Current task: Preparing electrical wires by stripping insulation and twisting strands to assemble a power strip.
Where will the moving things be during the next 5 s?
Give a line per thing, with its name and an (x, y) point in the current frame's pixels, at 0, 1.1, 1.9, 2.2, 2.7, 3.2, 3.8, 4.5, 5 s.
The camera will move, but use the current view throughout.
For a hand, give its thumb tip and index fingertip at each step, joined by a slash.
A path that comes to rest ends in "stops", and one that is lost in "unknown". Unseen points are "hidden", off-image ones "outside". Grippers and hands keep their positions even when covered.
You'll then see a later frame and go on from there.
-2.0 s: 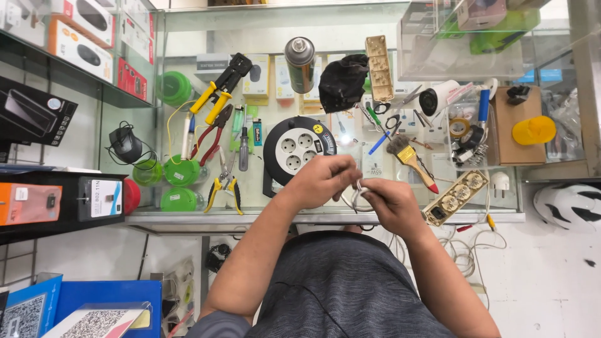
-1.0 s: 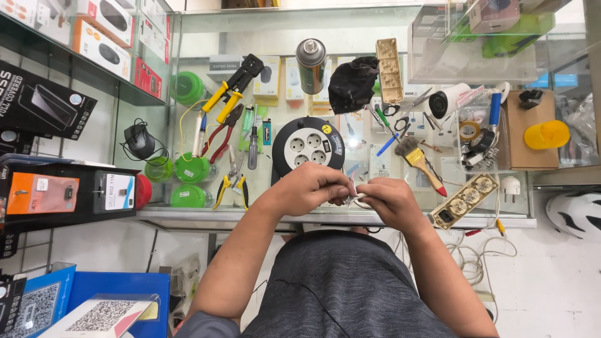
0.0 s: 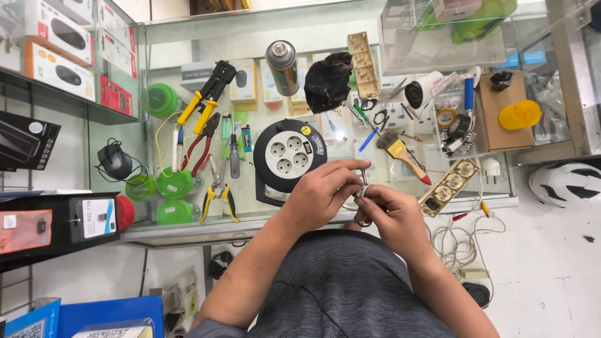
short white electrical cable: (362, 194) (358, 200) (364, 212) (371, 212) (377, 202) (367, 205) (342, 205) stops
yellow-handled snips: (218, 188) (218, 188) (218, 188) (218, 188) (218, 188) (218, 188) (218, 188) (236, 186) (318, 165)
left hand: (361, 183)/(363, 184) (352, 178)/(352, 171) (362, 179)/(366, 175) (367, 184)/(374, 180) (350, 170)/(354, 166) (368, 164)/(368, 152) (250, 190)/(219, 181) (253, 206)/(232, 188) (305, 178)/(308, 137)
right hand: (360, 200)/(356, 200) (355, 216)/(361, 206) (378, 181)/(374, 176) (386, 177)/(383, 173) (404, 146)/(403, 146) (374, 140)/(368, 143) (357, 163)/(349, 163) (371, 163)/(361, 167) (368, 161)/(356, 175)

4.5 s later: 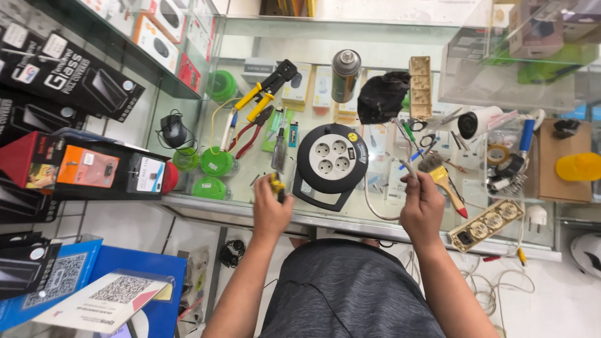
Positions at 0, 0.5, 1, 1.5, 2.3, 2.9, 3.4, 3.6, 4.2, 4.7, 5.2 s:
yellow-handled snips: (277, 175) (364, 169) (367, 178) (347, 163) (351, 147) (353, 142) (356, 148) (370, 165) (385, 154) (375, 157) (356, 147)
left hand: (288, 197)/(272, 176) (347, 179)/(362, 141) (346, 186)/(357, 170) (339, 192)/(337, 160) (369, 167)/(364, 156) (371, 154)/(366, 144) (360, 174)/(351, 145) (354, 191)/(363, 151) (367, 164)/(379, 131) (354, 161)/(371, 136) (343, 179)/(345, 143)
right hand: (415, 179)/(404, 181) (414, 175)/(398, 187) (405, 174)/(394, 186) (411, 157)/(408, 159) (403, 167)/(396, 163) (385, 172)/(382, 169) (405, 166)/(406, 170) (420, 170)/(408, 167) (427, 167)/(407, 171) (415, 165)/(399, 173) (426, 155)/(407, 160)

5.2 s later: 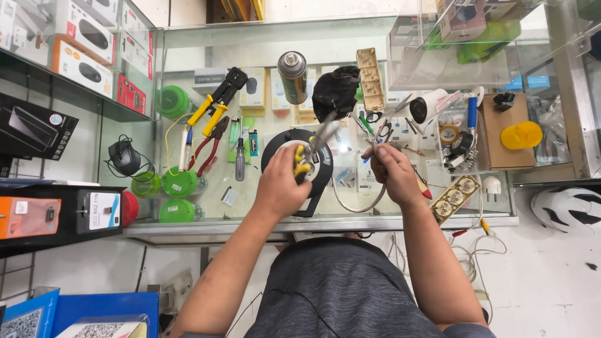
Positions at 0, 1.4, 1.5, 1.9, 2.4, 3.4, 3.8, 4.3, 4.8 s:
short white electrical cable: (356, 210) (349, 214) (349, 214) (355, 216) (360, 217) (333, 197) (339, 197) (344, 207) (336, 225)
yellow-handled snips: (311, 152) (319, 179) (321, 178) (305, 183) (212, 201) (212, 191) stops
left hand: (305, 184)/(301, 148) (308, 207)/(306, 159) (313, 208)/(308, 164) (306, 215)/(304, 174) (228, 206)/(196, 204) (360, 222)/(365, 222) (370, 223)/(372, 210) (350, 223)/(351, 223) (294, 195)/(291, 184)
right hand: (381, 148)/(365, 155) (353, 166)/(354, 161) (354, 166)/(355, 161) (370, 153)/(368, 152) (397, 159)/(398, 156) (361, 230)/(356, 233) (368, 223)/(365, 230) (350, 229)/(348, 237) (340, 188)/(341, 182)

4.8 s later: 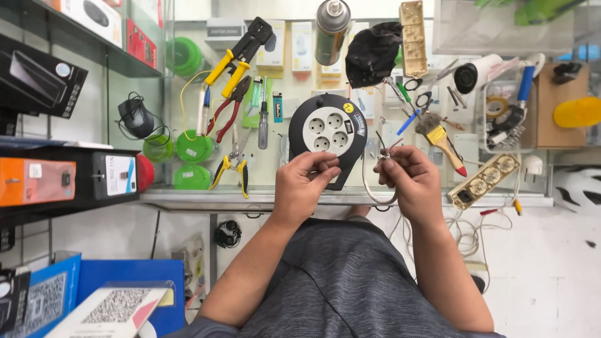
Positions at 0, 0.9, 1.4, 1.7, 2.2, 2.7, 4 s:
short white electrical cable: (378, 202) (379, 204) (385, 202) (391, 202) (390, 205) (388, 200) (356, 161)
teal lighter: (278, 108) (278, 108) (278, 108) (278, 108) (278, 108) (283, 101) (324, 158)
left hand: (337, 169)/(334, 156) (358, 156)/(355, 158) (364, 155)/(362, 155) (294, 168)/(299, 171) (251, 102)/(255, 88) (287, 109)/(277, 101) (321, 144)/(330, 168)
right hand: (386, 163)/(386, 155) (376, 168)/(372, 165) (385, 170)/(380, 170) (438, 161)/(427, 168) (444, 175)/(433, 178) (441, 173)/(428, 172) (364, 162)/(353, 171)

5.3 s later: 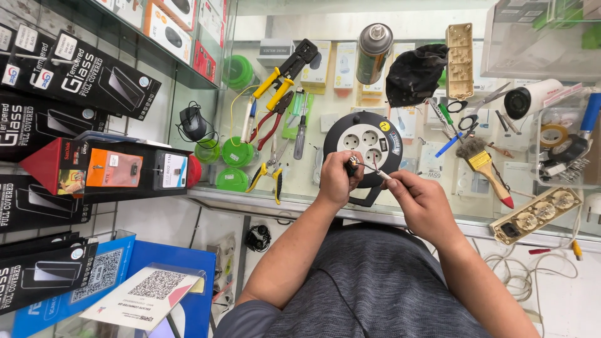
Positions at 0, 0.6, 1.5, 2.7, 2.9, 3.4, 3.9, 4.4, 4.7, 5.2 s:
short white electrical cable: (384, 176) (384, 176) (385, 175) (399, 205) (400, 206) (406, 211) (404, 205) (408, 208) (404, 210) (405, 217)
teal lighter: (352, 165) (353, 166) (353, 165) (293, 152) (293, 152) (293, 152) (293, 152) (293, 152) (287, 144) (300, 148)
left hand: (351, 153)/(359, 175) (354, 152)/(361, 175) (353, 149)/(360, 172) (359, 159)/(369, 151) (366, 159)/(372, 156) (310, 146)/(319, 132) (369, 165)/(376, 164) (308, 130)/(309, 127) (293, 149)/(289, 142) (299, 155)/(294, 145)
right hand: (390, 176)/(379, 183) (391, 177)/(380, 183) (390, 175)/(379, 182) (401, 179)/(389, 188) (400, 178)/(389, 188) (409, 180)/(398, 188) (401, 185)/(390, 193) (409, 182)/(396, 189) (419, 176)/(402, 177) (414, 174)/(415, 169)

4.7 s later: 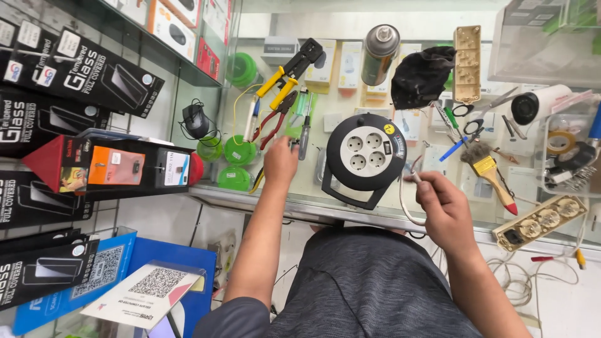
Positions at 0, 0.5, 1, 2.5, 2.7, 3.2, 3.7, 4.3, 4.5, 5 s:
short white electrical cable: (408, 215) (409, 221) (413, 212) (405, 208) (403, 208) (402, 208) (402, 208) (402, 209) (402, 209) (403, 201)
teal lighter: (291, 145) (304, 148) (354, 158) (401, 202) (401, 202) (402, 201) (401, 199) (404, 197) (403, 196) (404, 191)
left hand: (297, 148)/(292, 142) (303, 155)/(298, 144) (359, 157)/(363, 155) (397, 182)/(396, 207) (398, 182)/(395, 207) (399, 182)/(399, 205) (401, 182)/(406, 200) (400, 179)/(403, 199) (400, 178)/(406, 197) (399, 174)/(404, 195)
right hand: (425, 181)/(407, 181) (420, 178)/(421, 173) (422, 184)/(413, 184) (405, 209)/(403, 230) (404, 209)/(402, 229) (404, 208)/(400, 227) stops

